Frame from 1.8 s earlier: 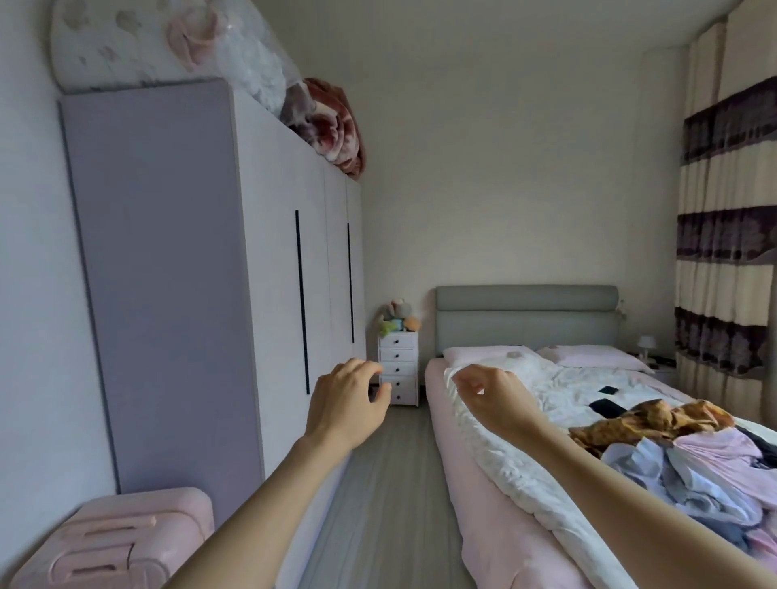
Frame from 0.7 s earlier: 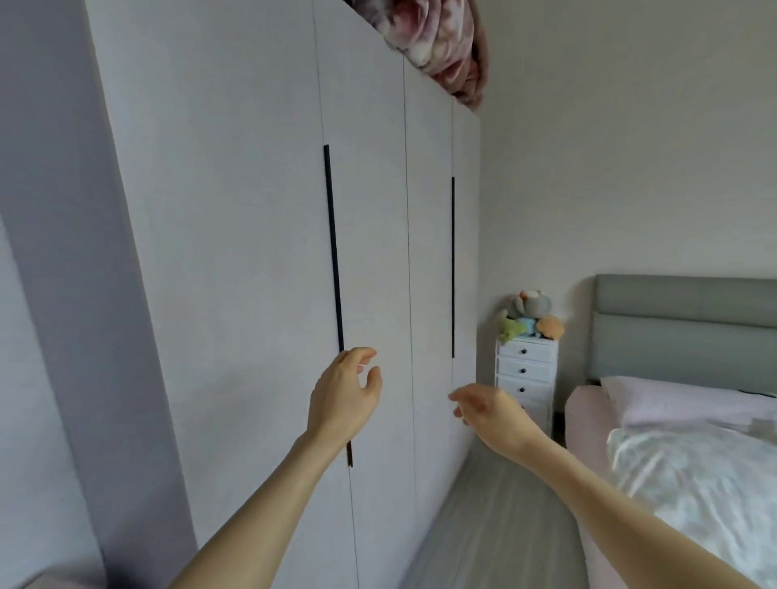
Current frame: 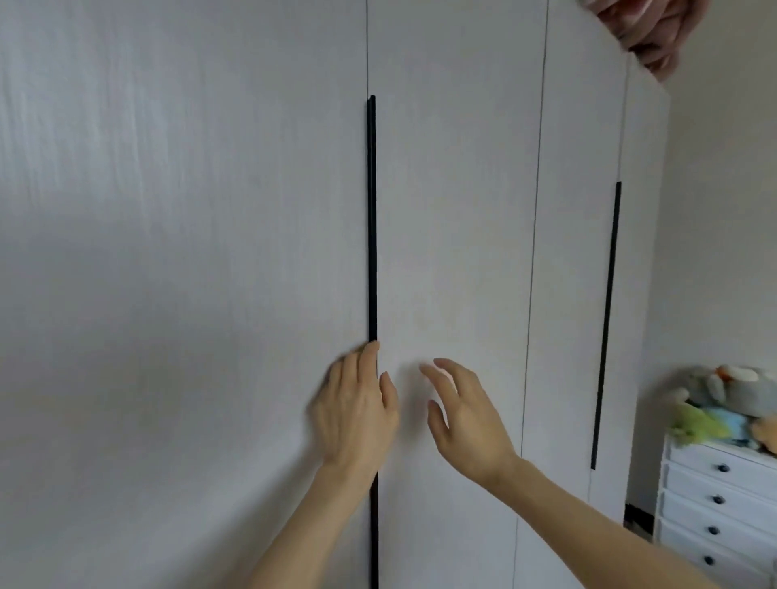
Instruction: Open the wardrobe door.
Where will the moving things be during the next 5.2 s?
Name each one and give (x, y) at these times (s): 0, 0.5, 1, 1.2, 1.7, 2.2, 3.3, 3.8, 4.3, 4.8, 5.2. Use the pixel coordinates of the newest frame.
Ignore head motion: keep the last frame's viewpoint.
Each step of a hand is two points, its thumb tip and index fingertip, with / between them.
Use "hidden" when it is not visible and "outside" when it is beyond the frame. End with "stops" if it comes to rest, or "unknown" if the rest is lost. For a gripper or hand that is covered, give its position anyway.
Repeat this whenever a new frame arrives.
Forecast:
wardrobe door with long black handle: (188, 316) (178, 392) (249, 402) (292, 435) hidden hidden outside stops
plain wardrobe door without handle: (452, 310) (452, 310) (452, 310) (452, 310) (452, 310) (452, 310) (476, 317) (625, 384) (697, 347) (732, 310) (720, 407)
left hand: (378, 374)/(371, 350) (369, 360)/(356, 357) (413, 392)/(408, 406) (466, 453)/(461, 464) unknown
right hand: (435, 402)/(422, 364) (398, 378)/(396, 341) (425, 426)/(394, 401) (460, 502)/(416, 488) unknown

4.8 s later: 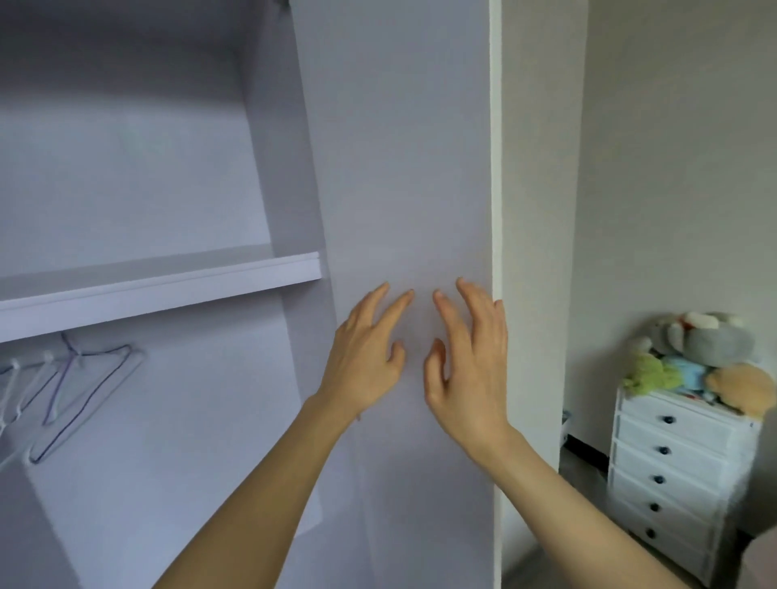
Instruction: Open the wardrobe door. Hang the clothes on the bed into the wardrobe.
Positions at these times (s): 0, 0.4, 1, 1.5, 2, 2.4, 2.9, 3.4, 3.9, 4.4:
plain wardrobe door without handle: (413, 267) (364, 370) hidden hidden hidden hidden hidden hidden hidden hidden
left hand: (398, 337)/(410, 284) (88, 526)/(91, 474) unknown
right hand: (443, 341)/(443, 291) (166, 504)/(150, 489) unknown

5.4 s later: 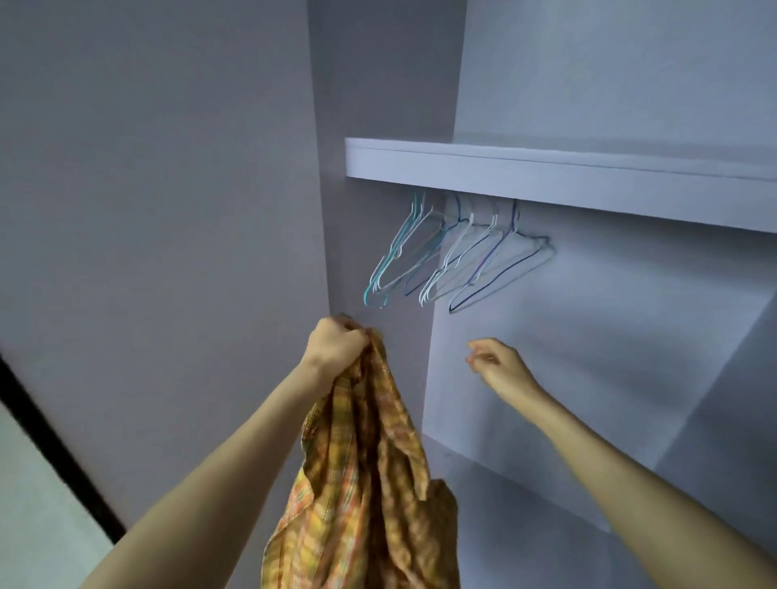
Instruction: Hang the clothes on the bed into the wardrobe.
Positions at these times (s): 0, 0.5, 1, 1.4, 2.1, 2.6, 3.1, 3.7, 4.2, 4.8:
orange plaid shirt: (358, 480) (405, 386) (414, 402) (423, 464) (400, 497) (380, 455) (398, 467) (412, 457) (414, 438) (429, 457)
pale blue wire hanger: hidden (491, 258) (543, 269) (545, 354) (516, 429) (485, 415) (474, 377) (467, 305) (462, 307) (434, 372)
left hand: (360, 337)/(370, 340) (375, 340)/(382, 335) (403, 335)/(409, 335) (416, 366)/(419, 373) (377, 350)/(376, 364) (393, 331)/(397, 324) (398, 339)/(390, 330) (376, 312)/(373, 322) (352, 306)/(355, 319) (339, 340)/(352, 317)
right hand: (473, 362)/(465, 351) (455, 287)/(458, 287) (506, 291)/(511, 286) (531, 379)/(535, 370) (564, 383)/(551, 399) (464, 364)/(461, 385) (485, 318)/(477, 337) (405, 381)/(408, 363) (439, 342)/(438, 340) (518, 327)/(499, 305)

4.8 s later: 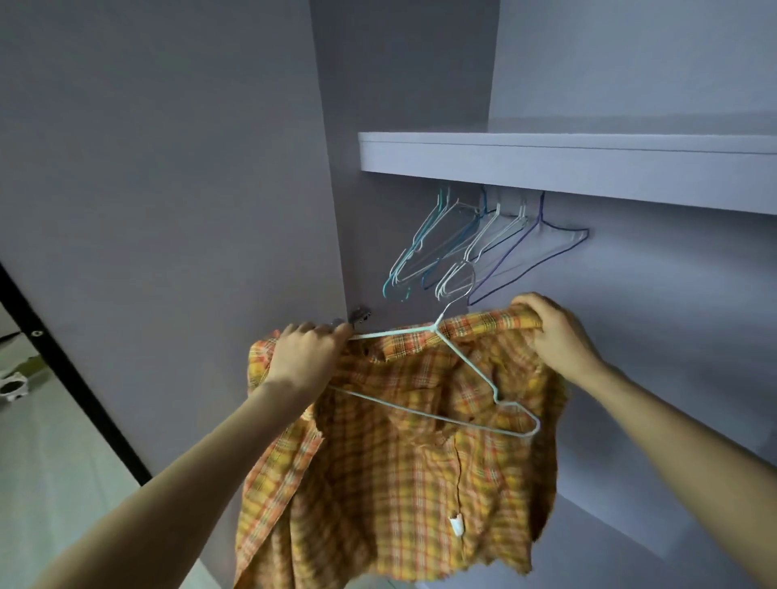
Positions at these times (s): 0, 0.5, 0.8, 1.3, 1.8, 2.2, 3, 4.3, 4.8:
orange plaid shirt: (407, 455) (438, 463) (446, 451) (421, 438) (430, 446) (410, 452) (383, 433) (428, 442) (400, 422)
pale blue wire hanger: (431, 370) (445, 383) (447, 342) (457, 354) (410, 378) (425, 354) (415, 327) (456, 341) (417, 320)
left hand: (336, 333)/(352, 312) (368, 347)/(376, 327) (358, 326)/(364, 309) (392, 330)/(391, 325) (359, 285)/(356, 294) (377, 329)/(373, 329) (365, 320)/(373, 313) (410, 316)/(406, 314) (360, 310)/(359, 312)
right hand: (530, 329)/(510, 304) (584, 322)/(557, 301) (554, 319)/(543, 304) (463, 310)/(468, 307) (407, 335)/(420, 351) (421, 333)/(435, 314) (487, 336)/(482, 326) (481, 338)/(489, 311) (497, 338)/(516, 368)

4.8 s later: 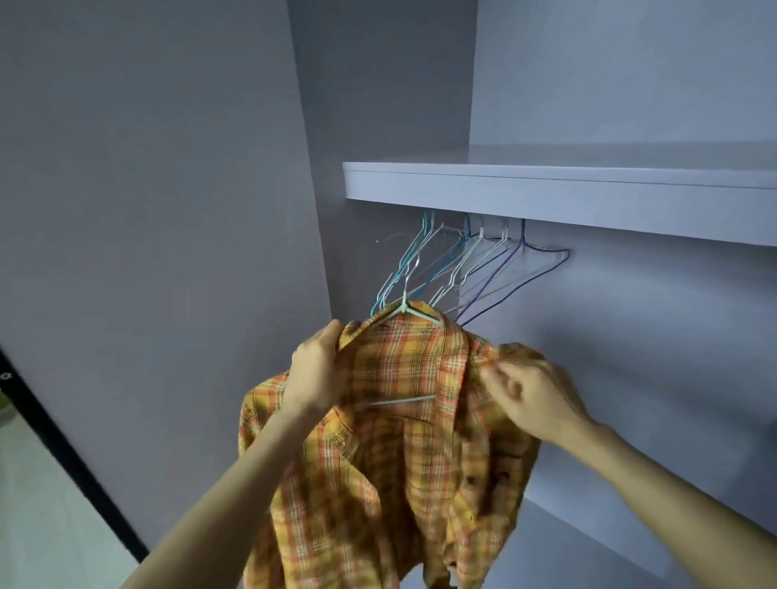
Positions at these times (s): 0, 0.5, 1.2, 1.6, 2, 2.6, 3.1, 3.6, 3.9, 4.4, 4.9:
orange plaid shirt: (388, 455) (395, 466) (518, 514) (673, 491) (750, 466) (556, 577) stops
pale blue wire hanger: (403, 350) (408, 376) (570, 402) outside outside outside hidden hidden hidden hidden hidden
left hand: (346, 339)/(345, 341) (351, 352)/(357, 343) (458, 399)/(461, 381) (640, 300)/(664, 263) (675, 284)/(737, 212) (575, 357)/(601, 301) (246, 551)/(231, 510) unknown
right hand: (483, 365)/(503, 395) (481, 384)/(485, 393) (639, 453)/(637, 465) outside outside (717, 430)/(701, 405) (335, 542)/(324, 543) outside outside outside outside

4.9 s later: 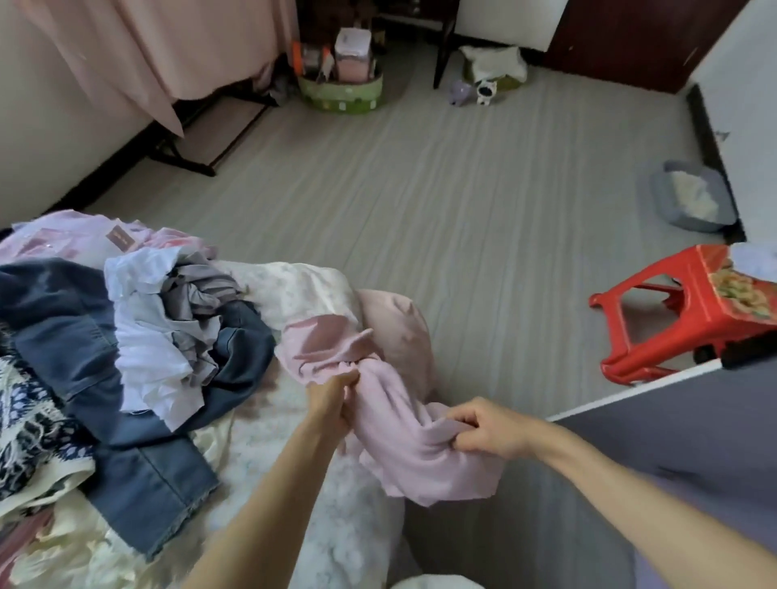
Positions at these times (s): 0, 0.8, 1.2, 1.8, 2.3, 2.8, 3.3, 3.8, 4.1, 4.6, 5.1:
pink printed T-shirt: (395, 419) outside outside outside outside outside outside outside outside outside outside
left hand: (367, 364)/(364, 358) outside outside outside unknown
right hand: (455, 445)/(441, 449) outside outside unknown

